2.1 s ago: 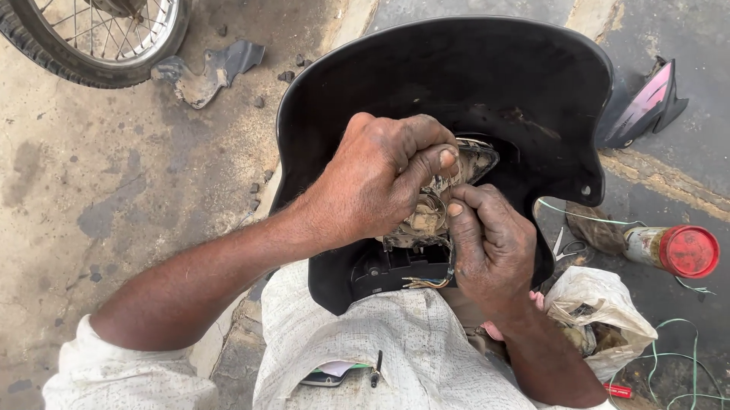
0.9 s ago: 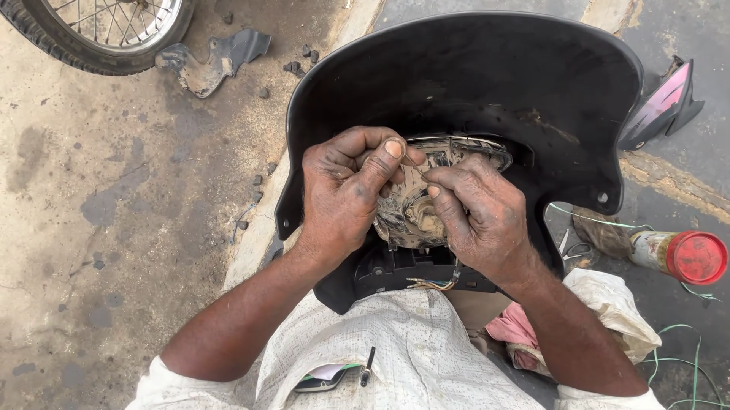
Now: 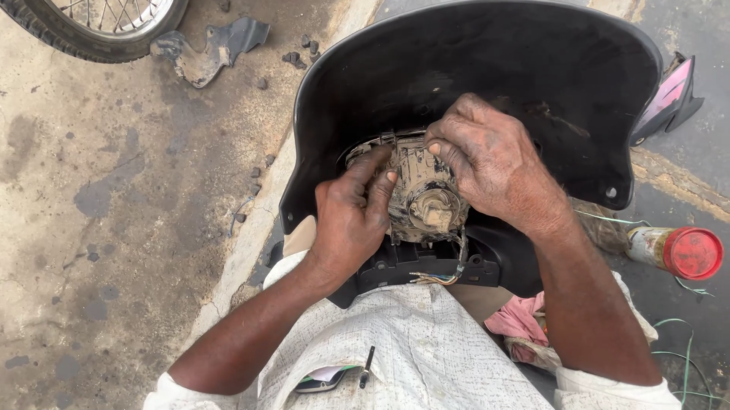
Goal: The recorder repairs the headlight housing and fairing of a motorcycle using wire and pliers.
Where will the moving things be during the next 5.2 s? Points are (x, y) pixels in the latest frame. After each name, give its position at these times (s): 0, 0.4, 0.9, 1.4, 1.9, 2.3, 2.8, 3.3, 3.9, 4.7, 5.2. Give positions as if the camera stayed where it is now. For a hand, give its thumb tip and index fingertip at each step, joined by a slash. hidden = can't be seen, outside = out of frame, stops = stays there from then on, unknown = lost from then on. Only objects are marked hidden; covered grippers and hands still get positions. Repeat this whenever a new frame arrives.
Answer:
black motorcycle fairing with headlight housing: (445, 131) (450, 131) (445, 132) (448, 132) (455, 129) (457, 130) (460, 131) (498, 163) (537, 173) (518, 183) (525, 161)
thin metal wire piece: (408, 137) (399, 142) (404, 120) (404, 125) (411, 116) (418, 104) (423, 100) hidden hidden hidden hidden
left hand: (392, 175)/(388, 151) (390, 169)/(392, 171) (384, 185)/(379, 155) (403, 179)/(388, 112) (397, 173)/(387, 111) (400, 172)/(391, 112) (181, 147)/(169, 98) (396, 119)/(423, 101) (410, 141)/(468, 105) (394, 142)/(441, 115) (397, 138)/(445, 107)
right hand: (429, 148)/(431, 138) (415, 135)/(418, 128) (429, 106)/(425, 104) (419, 114)/(421, 109) (424, 105)/(426, 101) (423, 104)/(417, 107) (419, 104)/(415, 107) (439, 130)/(428, 122) (442, 160)/(462, 124) (431, 178)/(441, 152) (447, 156)/(440, 145)

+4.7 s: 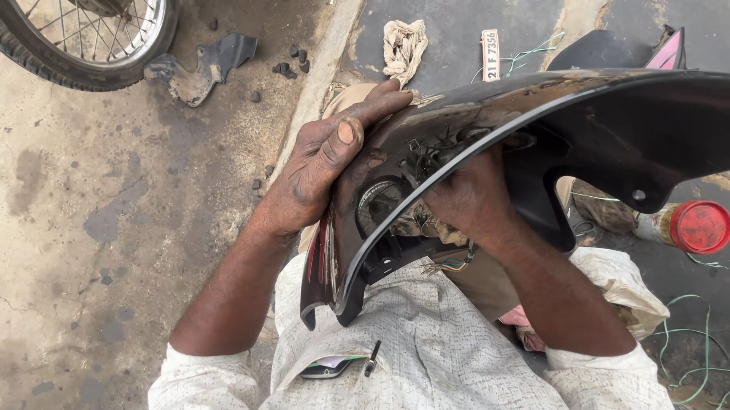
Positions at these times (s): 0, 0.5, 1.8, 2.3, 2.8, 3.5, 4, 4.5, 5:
black motorcycle fairing with headlight housing: (479, 159) (485, 137) (468, 116) (472, 122) (445, 121) (441, 109) stops
thin metal wire piece: hidden hidden (448, 137) (425, 141) (405, 135) (426, 152) (441, 164) (429, 152) (415, 143)
left hand: (351, 129)/(402, 102) (352, 124)/(404, 95) (302, 113)/(344, 69) (312, 145)/(355, 95) (282, 126)/(329, 85) (405, 184)/(406, 161) (429, 186)/(438, 188) (425, 166)/(421, 146) (412, 137)/(410, 137)
right hand: (404, 165)/(411, 140) (418, 143)/(410, 133) (473, 124)/(469, 127) (445, 127)/(439, 127) (420, 122)/(417, 127) (436, 157)/(434, 146) (467, 160)/(456, 149) (437, 164)/(433, 150) (420, 151)/(417, 143)

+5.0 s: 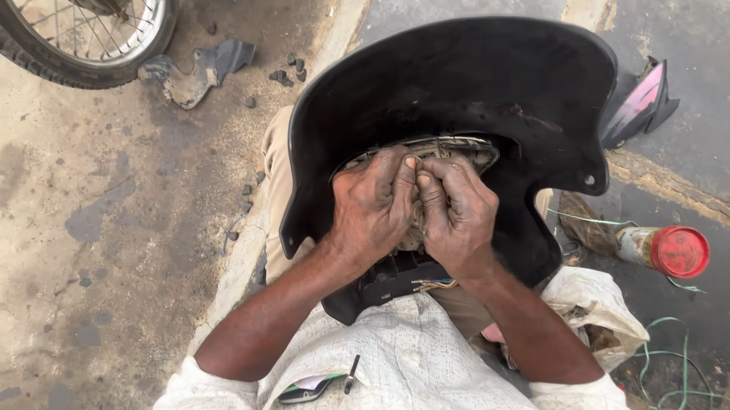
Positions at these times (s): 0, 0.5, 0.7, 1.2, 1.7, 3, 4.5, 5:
black motorcycle fairing with headlight housing: (443, 134) (443, 134) (443, 134) (438, 149) (437, 158) (437, 155) (440, 156) (461, 153)
thin metal wire piece: (416, 165) (400, 137) (394, 132) (393, 137) (402, 144) (395, 142) stops
left hand: (414, 160)/(412, 159) (386, 260)/(393, 224) (266, 192)/(250, 122) (310, 142)/(364, 117) (320, 170)/(369, 125) (323, 160)/(368, 121) (322, 158)/(370, 122) (340, 131)/(377, 155)
right hand: (421, 173)/(418, 165) (415, 144)/(414, 141) (410, 139)/(407, 135) (407, 143)/(404, 136) (409, 150)/(408, 141) (412, 161)/(406, 137) (410, 150)/(406, 141) (402, 143)/(402, 130)

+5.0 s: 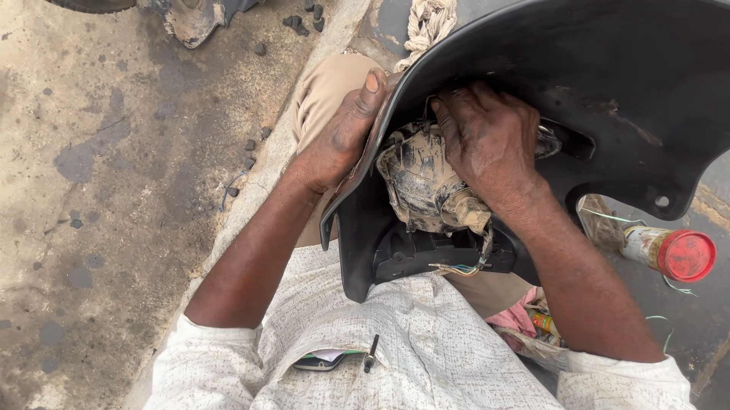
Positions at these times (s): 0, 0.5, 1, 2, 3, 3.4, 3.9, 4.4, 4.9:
black motorcycle fairing with headlight housing: (502, 123) (506, 129) (506, 124) (528, 125) (528, 125) (528, 125) (507, 134) stops
thin metal wire piece: (430, 100) (418, 117) (422, 108) (481, 163) (469, 186) (460, 120) (428, 117) (427, 125) (433, 117)
left hand: (374, 85)/(403, 117) (373, 94)/(415, 95) (372, 82)/(411, 101) (469, 176)/(471, 167) (457, 201)/(460, 192) (451, 259)/(458, 208) (368, 106)/(417, 104) (370, 119)/(417, 99) (371, 120)/(416, 95)
right hand: (438, 106)/(440, 91) (427, 127)/(420, 110) (436, 122)/(431, 102) (502, 198)/(505, 172) (506, 225)/(525, 177) (475, 136)/(477, 124) (445, 129)/(443, 119) (444, 134)/(442, 122) (453, 125)/(450, 116)

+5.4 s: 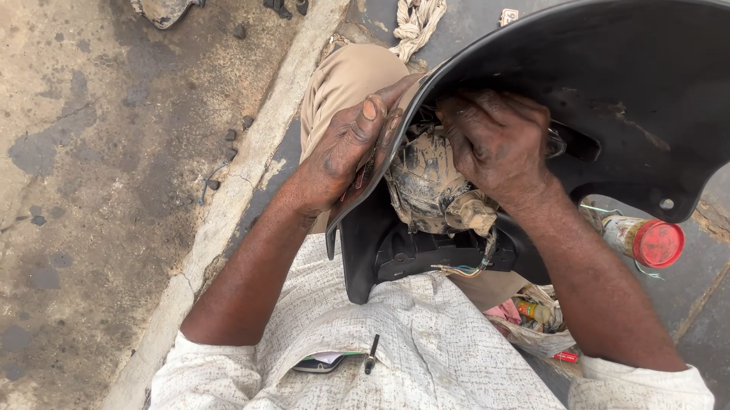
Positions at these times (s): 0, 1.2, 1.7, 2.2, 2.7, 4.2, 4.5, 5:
black motorcycle fairing with headlight housing: (513, 128) (512, 126) (516, 161) (518, 166) (517, 164) (518, 151) stops
left hand: (370, 111)/(414, 81) (375, 110)/(423, 75) (385, 114)/(431, 64) (396, 108)/(442, 68) (395, 119)/(436, 76) (388, 131)/(430, 90) (388, 129)/(432, 87) (383, 124)/(430, 82)
right hand: (450, 112)/(444, 106) (449, 119)/(445, 109) (484, 177)/(480, 150) (485, 176)/(479, 159) (545, 148)/(531, 142) (461, 170)/(471, 129) (456, 165)/(479, 121) (460, 159)/(493, 120)

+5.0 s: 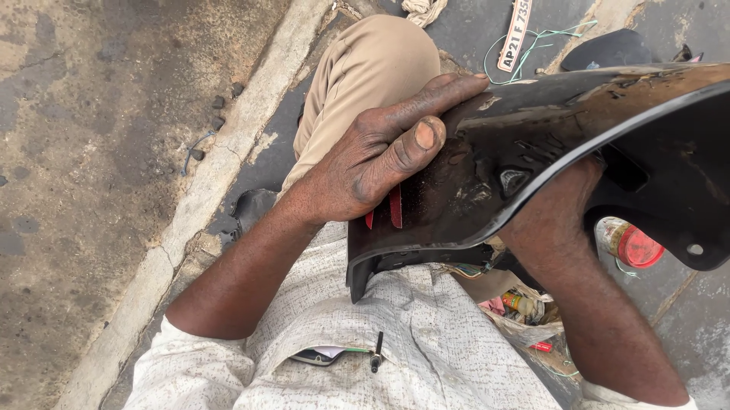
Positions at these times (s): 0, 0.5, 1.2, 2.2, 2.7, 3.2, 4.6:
black motorcycle fairing with headlight housing: (536, 163) (538, 162) (540, 154) (538, 156) (535, 163) (536, 162) (536, 132)
left hand: (423, 145)/(466, 92) (429, 145)/(472, 93) (431, 142)/(468, 92) (427, 145)/(467, 83) (430, 147)/(468, 88) (429, 150)/(463, 86) (427, 196)/(438, 154)
right hand: (474, 168)/(513, 131) (478, 168)/(492, 121) (477, 154)/(493, 109) (472, 170)/(485, 128) (477, 156)/(481, 125) (473, 144)/(491, 112) (472, 97)/(488, 108)

